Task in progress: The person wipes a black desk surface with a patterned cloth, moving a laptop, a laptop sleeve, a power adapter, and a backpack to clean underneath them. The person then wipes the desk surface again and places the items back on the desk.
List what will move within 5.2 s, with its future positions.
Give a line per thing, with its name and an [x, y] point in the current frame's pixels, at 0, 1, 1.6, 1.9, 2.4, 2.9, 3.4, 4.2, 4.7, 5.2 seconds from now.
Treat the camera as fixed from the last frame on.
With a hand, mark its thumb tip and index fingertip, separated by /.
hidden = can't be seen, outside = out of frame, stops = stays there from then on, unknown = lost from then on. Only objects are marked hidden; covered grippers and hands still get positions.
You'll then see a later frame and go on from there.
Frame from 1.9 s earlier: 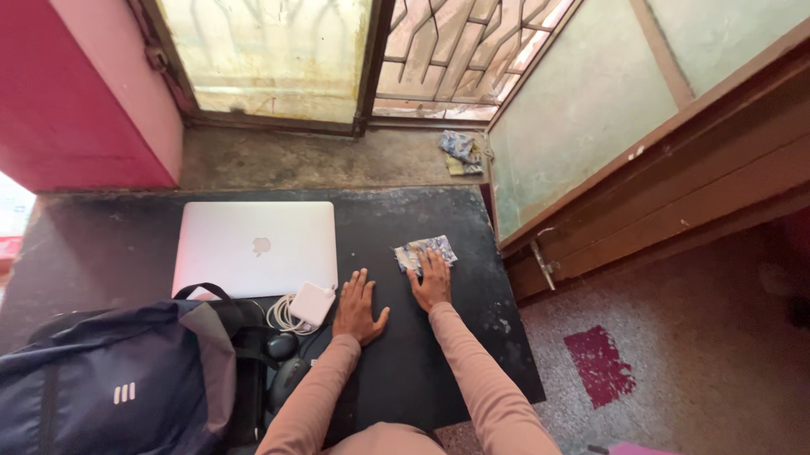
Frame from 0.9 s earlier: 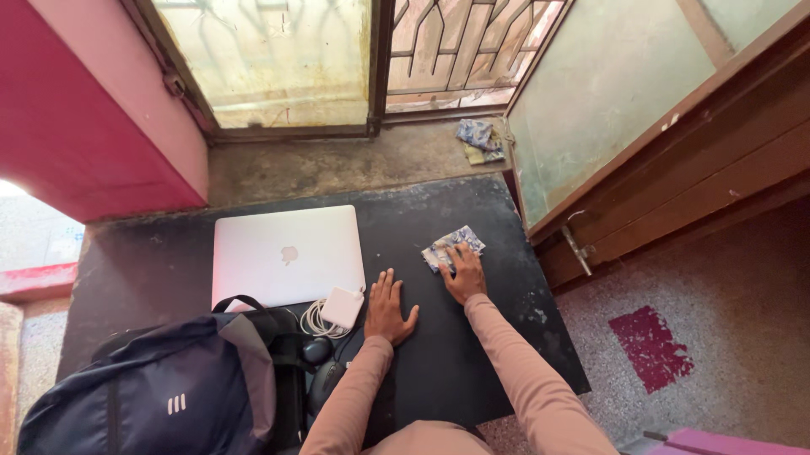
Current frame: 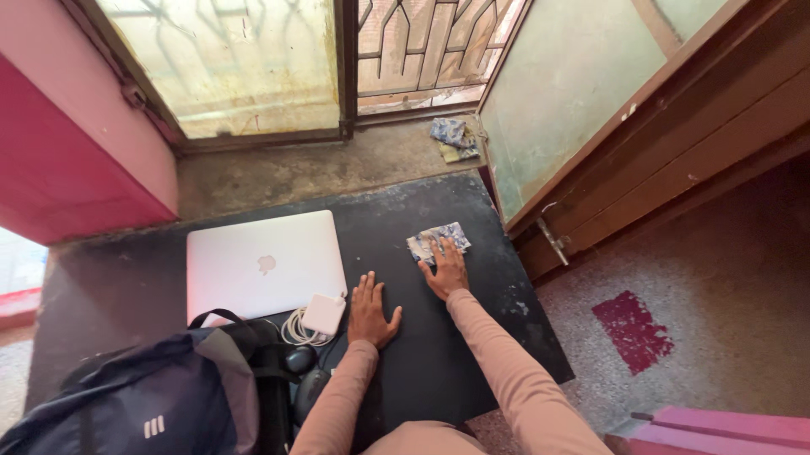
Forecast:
blue and white patterned cloth: [438, 243] [438, 243] [437, 242] [439, 240] [460, 225] [470, 215] [460, 212] [460, 178] [472, 176] [416, 234]
right hand: [422, 263]/[435, 241] [420, 258]/[432, 240] [420, 258]/[433, 240] [420, 255]/[434, 235] [438, 240]/[455, 218] [447, 230]/[465, 208] [432, 227]/[449, 204] [430, 198]/[451, 177] [439, 187]/[458, 172] [405, 266]/[411, 239]

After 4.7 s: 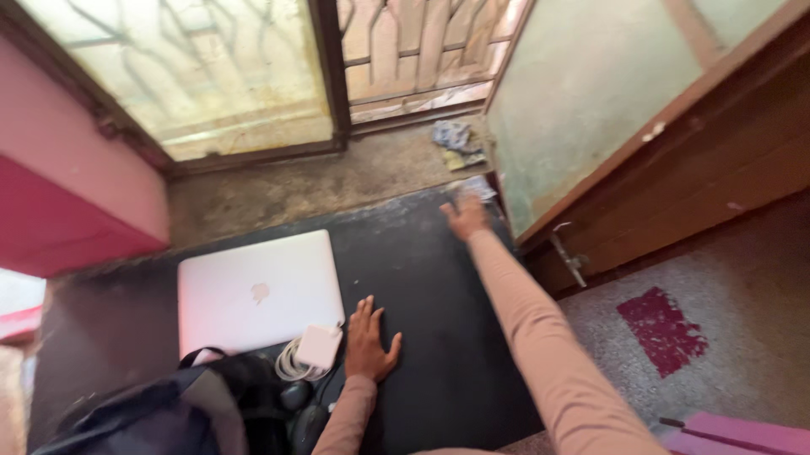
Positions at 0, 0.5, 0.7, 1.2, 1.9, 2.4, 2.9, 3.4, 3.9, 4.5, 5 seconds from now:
blue and white patterned cloth: [472, 192] [412, 262] [486, 240] [418, 328] [429, 363] [533, 302] [411, 410] [477, 295] [401, 288] [387, 289] [417, 242]
left hand: [398, 333]/[379, 308] [398, 337]/[380, 310] [399, 340]/[381, 313] [384, 345]/[380, 313] [389, 349]/[384, 319] [386, 352]/[380, 322] [390, 345]/[385, 316] [381, 347]/[377, 317] stops
right hand: [437, 207]/[456, 188] [402, 297]/[408, 267] [454, 256]/[470, 236] [431, 341]/[418, 317] [436, 376]/[435, 350] [528, 318]/[531, 294] [413, 428]/[402, 393] [478, 307]/[481, 285] [410, 299]/[413, 272] [399, 307]/[382, 283] [424, 256]/[414, 234]

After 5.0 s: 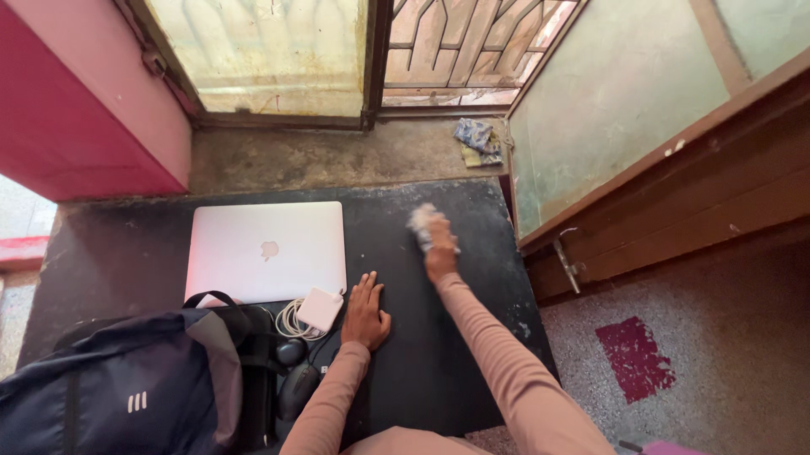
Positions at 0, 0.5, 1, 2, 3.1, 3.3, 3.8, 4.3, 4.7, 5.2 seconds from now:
blue and white patterned cloth: [427, 225] [427, 204] [463, 206] [454, 216] [430, 218] [386, 238] [492, 227] [404, 345] [414, 331] [433, 377]
left hand: [380, 312]/[380, 285] [379, 313]/[380, 285] [378, 310]/[379, 283] [382, 311]/[382, 284] [380, 313]/[382, 286] [380, 316]/[382, 289] [383, 310]/[383, 282] [384, 319]/[383, 294] [372, 398]/[364, 362] [345, 428]/[317, 387]
right hand: [431, 239]/[426, 217] [424, 224]/[421, 198] [458, 221]/[460, 196] [454, 232]/[447, 208] [434, 238]/[436, 212] [388, 264]/[379, 241] [488, 245]/[490, 221] [400, 368]/[397, 337] [420, 348]/[418, 322] [442, 391]/[446, 362]

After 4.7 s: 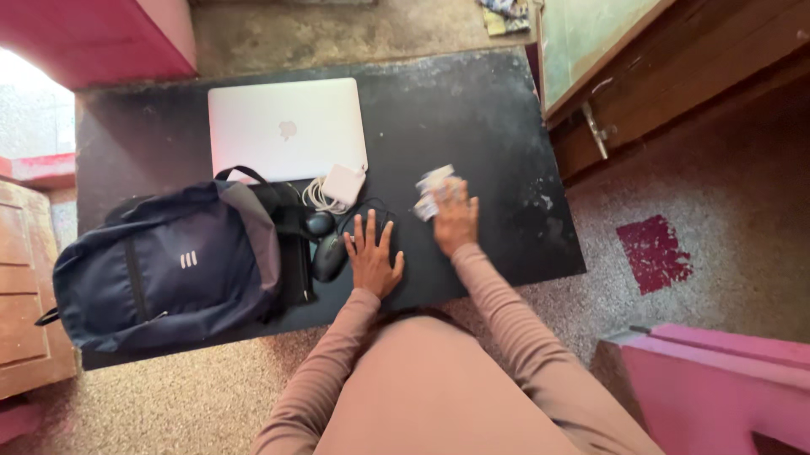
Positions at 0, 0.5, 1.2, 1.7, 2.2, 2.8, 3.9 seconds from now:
blue and white patterned cloth: [435, 193] [456, 234] [437, 265] [437, 265] [437, 265] [437, 265] [432, 237]
left hand: [400, 254]/[390, 223] [379, 280]/[349, 245] [354, 288]/[322, 263] [348, 284]/[313, 264] [351, 282]/[321, 257] [345, 281]/[315, 260] [369, 278]/[349, 252]
right hand: [442, 214]/[439, 190] [465, 251]/[468, 224] [371, 276]/[366, 243] [357, 284]/[362, 248] [357, 284]/[357, 251] [370, 259]/[371, 250] [434, 250]/[436, 229]

